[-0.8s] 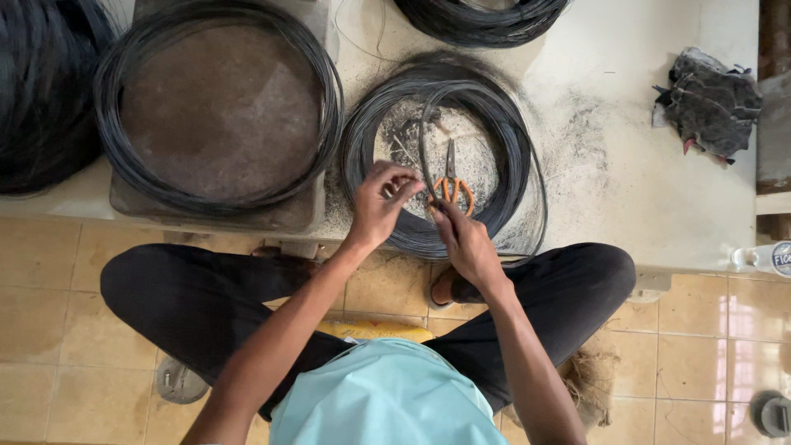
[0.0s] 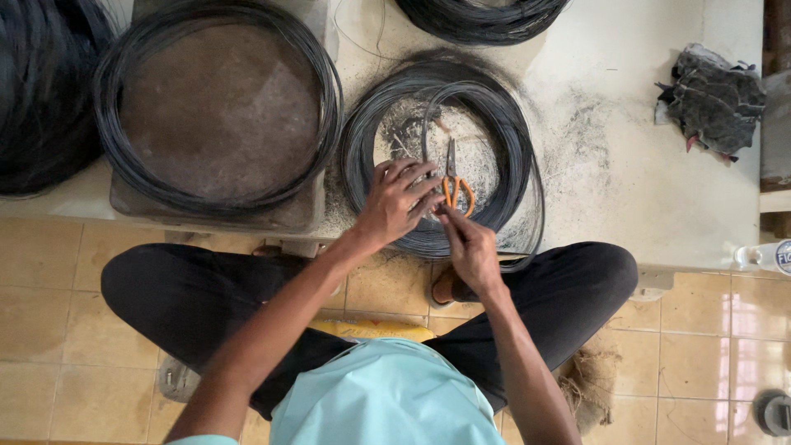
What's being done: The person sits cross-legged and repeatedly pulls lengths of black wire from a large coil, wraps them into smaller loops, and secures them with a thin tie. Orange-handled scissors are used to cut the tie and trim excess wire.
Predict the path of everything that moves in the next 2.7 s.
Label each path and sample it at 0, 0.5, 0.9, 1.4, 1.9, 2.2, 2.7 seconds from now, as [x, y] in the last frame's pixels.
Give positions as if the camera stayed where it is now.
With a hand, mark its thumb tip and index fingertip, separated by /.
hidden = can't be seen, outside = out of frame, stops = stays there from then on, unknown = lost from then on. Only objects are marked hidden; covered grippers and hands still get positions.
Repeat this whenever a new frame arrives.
left hand: [442, 197]/[442, 182] [439, 196]/[438, 183] [422, 200]/[437, 183] [427, 200]/[439, 195] [437, 216]/[434, 196] [416, 205]/[429, 197] [419, 205]/[422, 206]

